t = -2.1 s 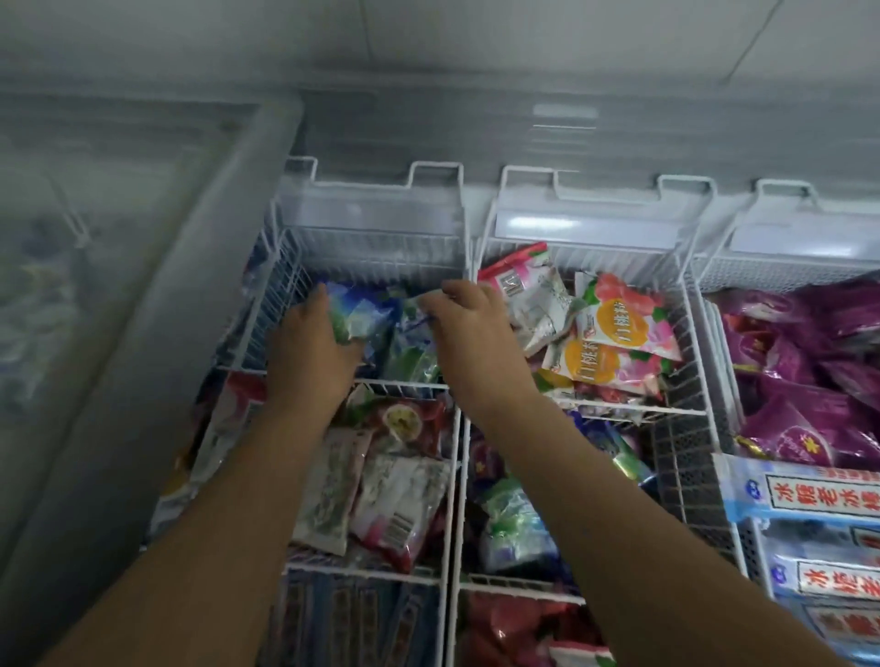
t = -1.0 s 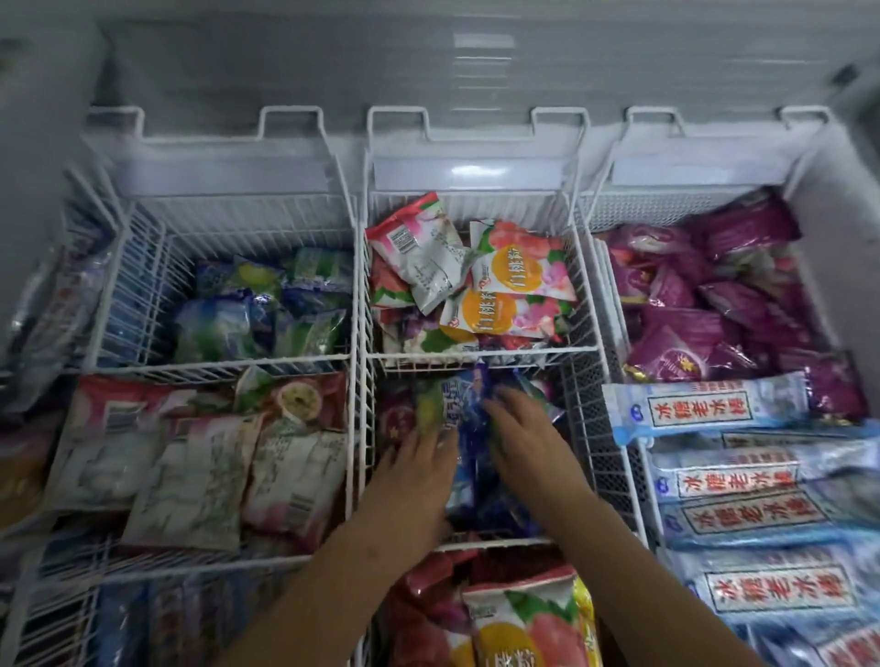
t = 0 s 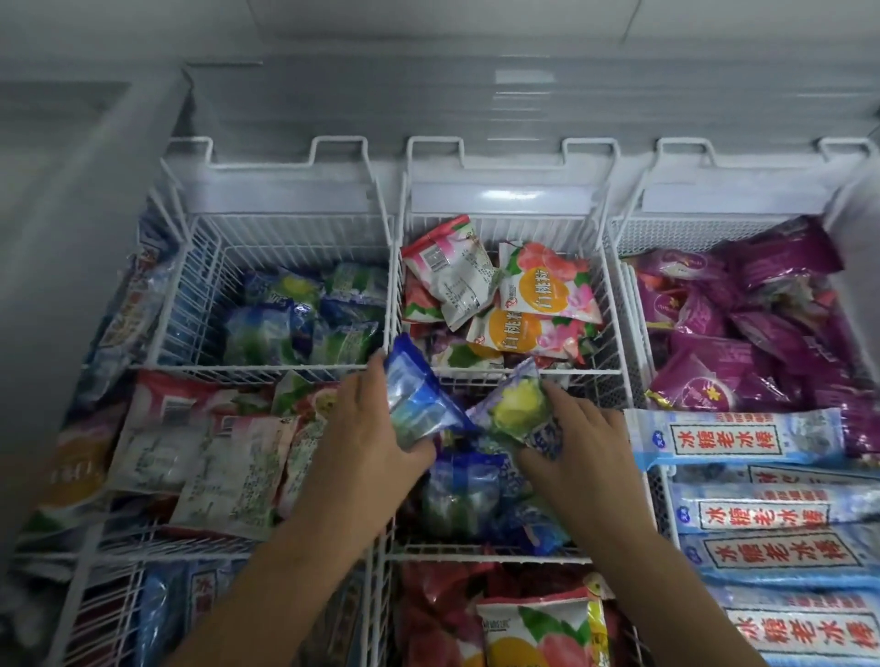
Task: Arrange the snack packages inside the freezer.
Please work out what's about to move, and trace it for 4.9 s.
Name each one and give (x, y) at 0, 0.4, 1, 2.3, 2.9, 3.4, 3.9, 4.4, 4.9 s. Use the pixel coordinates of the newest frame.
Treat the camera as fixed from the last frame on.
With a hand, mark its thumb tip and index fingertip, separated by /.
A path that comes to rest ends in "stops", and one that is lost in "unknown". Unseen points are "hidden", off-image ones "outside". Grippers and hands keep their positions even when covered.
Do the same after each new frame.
blue-green lime ice packet: (417, 396) (251, 284) (254, 313) (254, 313) hidden hidden hidden hidden hidden
blue-green lime ice packet: (516, 408) (310, 279) (317, 320) hidden hidden hidden hidden hidden hidden
blue-green lime ice packet: (463, 492) (463, 492) (463, 492) (329, 332) (274, 289) stops
blue-green lime ice packet: hidden hidden (501, 449) (440, 371) (352, 279) stops
blue-green lime ice packet: hidden hidden (536, 420) (536, 420) (536, 420) (536, 420) (514, 434) (482, 420) (261, 299)
blue-green lime ice packet: hidden hidden hidden hidden hidden hidden (536, 416) (538, 429) (323, 298)
left hand: (440, 436)/(390, 342) (280, 318)/(219, 266) (323, 332)/(300, 294) (333, 353)/(306, 363) (299, 344)/(286, 300) (378, 377)/(377, 355) (518, 478)/(493, 410) (498, 462)/(442, 389) (284, 327)/(227, 280)
right hand: (511, 445)/(542, 373) (343, 311)/(317, 238) (325, 352)/(335, 308) (452, 396)/(451, 318) (288, 345)/(328, 307) (431, 393)/(437, 363) (531, 445)/(559, 390) (535, 482)/(564, 407) (322, 332)/(329, 263)

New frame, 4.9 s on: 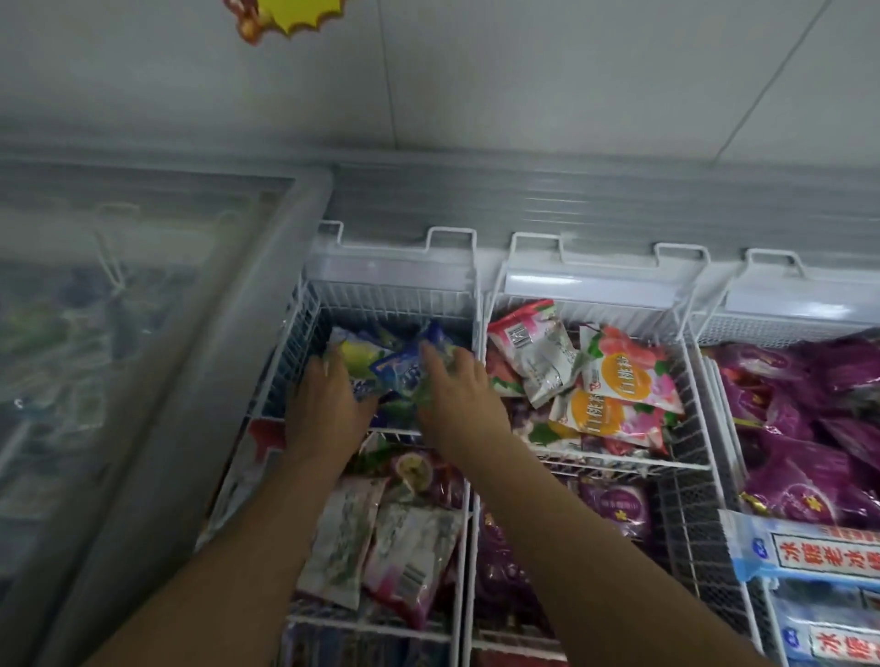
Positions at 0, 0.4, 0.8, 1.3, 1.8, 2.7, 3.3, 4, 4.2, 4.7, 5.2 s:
blue-green lime ice packet: (357, 362) (354, 382) stops
blue-green lime ice packet: (410, 364) (437, 388) stops
light blue wrapped popsicle: outside outside outside outside outside outside (774, 658) outside outside outside hidden
left hand: (377, 390)/(332, 343) (381, 392)/(371, 363) (373, 401)/(365, 371) outside outside outside outside outside outside outside outside
right hand: (418, 400)/(430, 337) (387, 414)/(408, 372) (383, 427)/(416, 384) outside outside outside outside/(782, 643) outside outside outside outside

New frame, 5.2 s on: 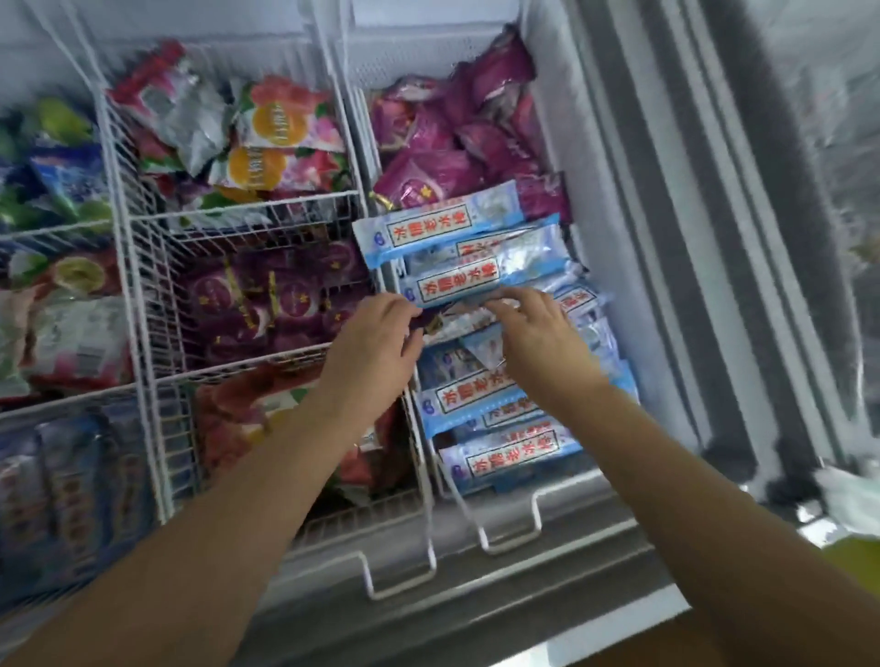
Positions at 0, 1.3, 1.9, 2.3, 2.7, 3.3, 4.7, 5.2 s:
light blue wrapped popsicle: (437, 223) outside (73, 473) hidden hidden hidden hidden hidden
light blue wrapped popsicle: (481, 272) (113, 491) (150, 476) hidden hidden hidden hidden hidden
light blue wrapped popsicle: hidden (164, 277) (164, 277) (164, 277) (491, 228) (491, 197) outside (5, 498)
light blue wrapped popsicle: hidden hidden hidden (445, 304) (471, 308) (460, 292) (61, 468) (103, 470)
left hand: (415, 336)/(414, 315) outside (94, 494)/(56, 488) (170, 401)/(144, 369) (452, 267)/(449, 244) (452, 252)/(427, 221) (17, 492)/(8, 520) (312, 378)/(301, 347)
right hand: (520, 342)/(494, 301) (89, 498)/(39, 506) (103, 493)/(95, 486) (229, 369)/(217, 326) (491, 319)/(484, 298) (500, 297)/(482, 281) (76, 518)/(71, 480) (357, 379)/(363, 318)

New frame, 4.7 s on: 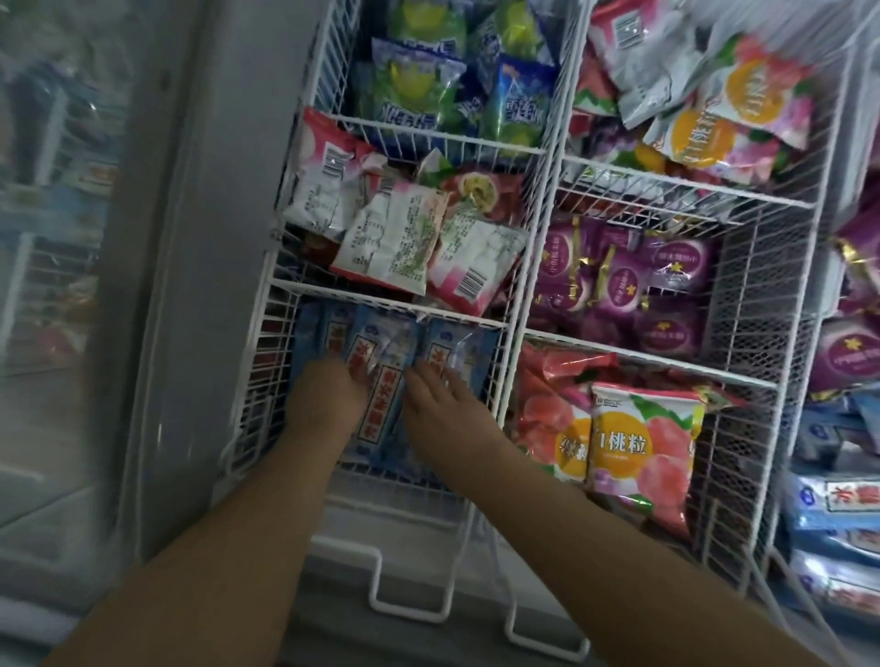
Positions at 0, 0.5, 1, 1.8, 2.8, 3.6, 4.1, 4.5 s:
light blue wrapped popsicle: (377, 385) (475, 415) hidden hidden hidden hidden hidden hidden
light blue wrapped popsicle: (440, 378) (529, 419) hidden hidden hidden hidden hidden hidden
light blue wrapped popsicle: hidden outside outside (567, 325) (395, 399) hidden hidden hidden
light blue wrapped popsicle: outside outside outside (682, 433) (454, 420) hidden hidden hidden
light blue wrapped popsicle: hidden outside outside outside outside outside (854, 285) (368, 331)
light blue wrapped popsicle: hidden hidden hidden outside outside outside outside (540, 432)
left hand: (355, 364)/(342, 383) (724, 413)/(713, 369) outside (555, 370)/(529, 354) (397, 354)/(384, 339) outside outside (397, 365)/(372, 350)
right hand: (412, 419)/(406, 379) (752, 430)/(792, 366) outside (684, 460)/(667, 403) (477, 391)/(452, 335) outside outside (516, 443)/(478, 415)

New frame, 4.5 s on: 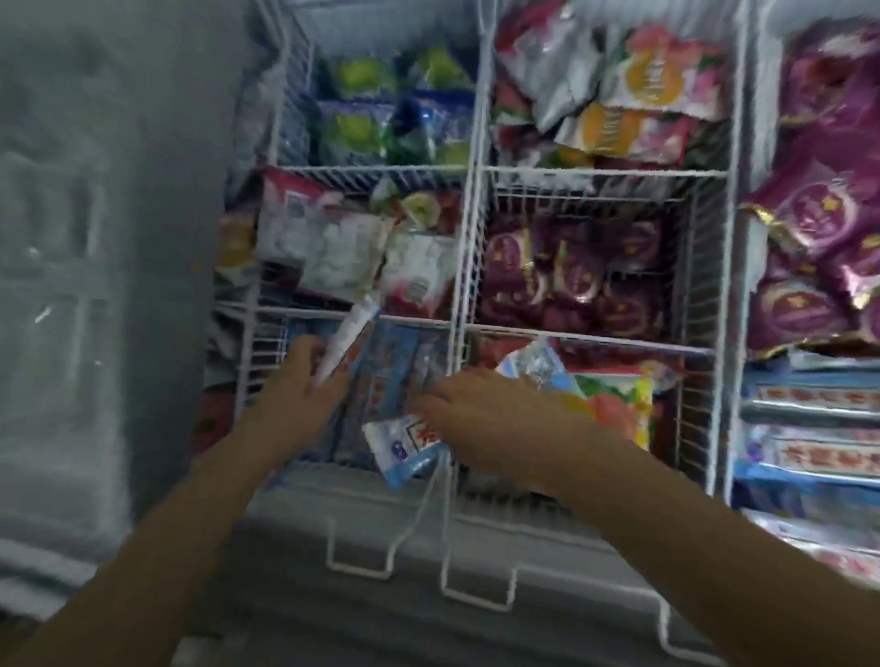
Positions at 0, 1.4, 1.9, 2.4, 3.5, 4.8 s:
light blue wrapped popsicle: (461, 410) (451, 394) hidden hidden hidden hidden
light blue wrapped popsicle: hidden outside outside (646, 390) (308, 368) hidden
light blue wrapped popsicle: (818, 397) (818, 397) (730, 375) (787, 343) (421, 415) hidden
light blue wrapped popsicle: hidden hidden hidden outside hidden (865, 406)
left hand: (352, 364)/(335, 355) (713, 381)/(700, 357) (822, 482)/(839, 427) (557, 429)/(554, 369) (324, 400)/(291, 386) (827, 475)/(845, 432)
right hand: (451, 424)/(419, 401) (781, 399)/(777, 358) (865, 408)/(852, 365) outside/(827, 303) (403, 401)/(366, 373) (869, 425)/(869, 387)

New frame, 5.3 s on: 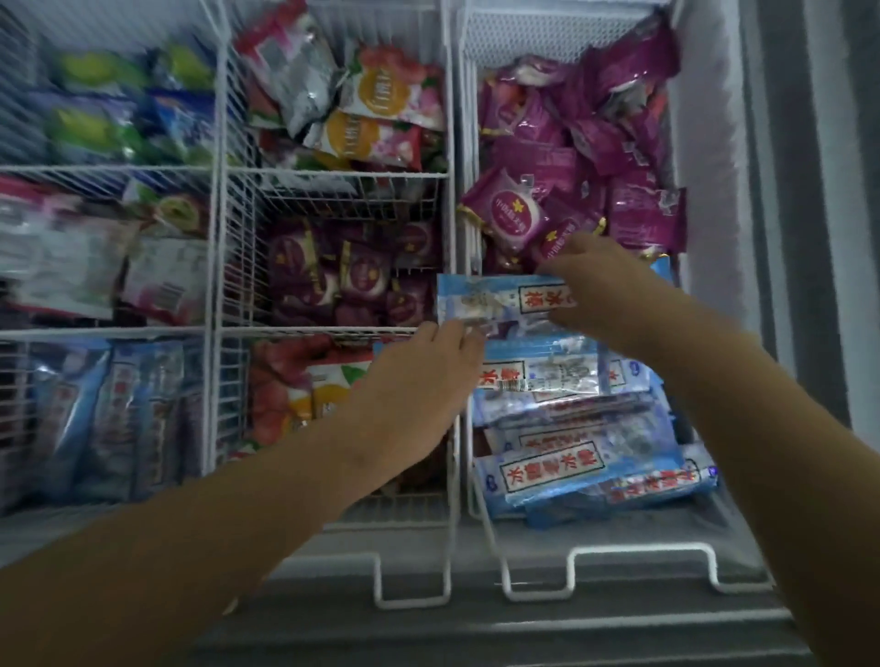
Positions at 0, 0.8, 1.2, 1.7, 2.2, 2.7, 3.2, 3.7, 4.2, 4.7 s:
light blue wrapped popsicle: (502, 373) (115, 391) (83, 387) hidden hidden hidden hidden hidden hidden hidden
light blue wrapped popsicle: (536, 297) (175, 417) (163, 415) hidden hidden hidden hidden hidden hidden hidden
light blue wrapped popsicle: hidden hidden (589, 362) (589, 362) (602, 336) (343, 279) (49, 407) (33, 404) hidden hidden
light blue wrapped popsicle: hidden (536, 412) (536, 412) (536, 412) (580, 420) (438, 366) (156, 439) (175, 415) (175, 415) hidden
light blue wrapped popsicle: hidden hidden hidden hidden hidden hidden (609, 406) (609, 406) (609, 406) (566, 408)
left hand: (445, 393)/(466, 343) (94, 446)/(100, 447) (121, 392)/(109, 377) (457, 392)/(463, 372) (570, 369)/(564, 336) (343, 335)/(328, 314) (70, 443)/(60, 450) (163, 406)/(146, 375) (492, 393)/(499, 376) (557, 384)/(561, 355)
right hand: (553, 315)/(537, 271) (172, 432)/(175, 428) (199, 410)/(165, 377) (527, 391)/(518, 363) (590, 432)/(582, 401) (440, 375)/(413, 343) (148, 437)/(140, 435) (213, 411)/(198, 362) (529, 421)/(540, 380) (573, 465)/(563, 414)

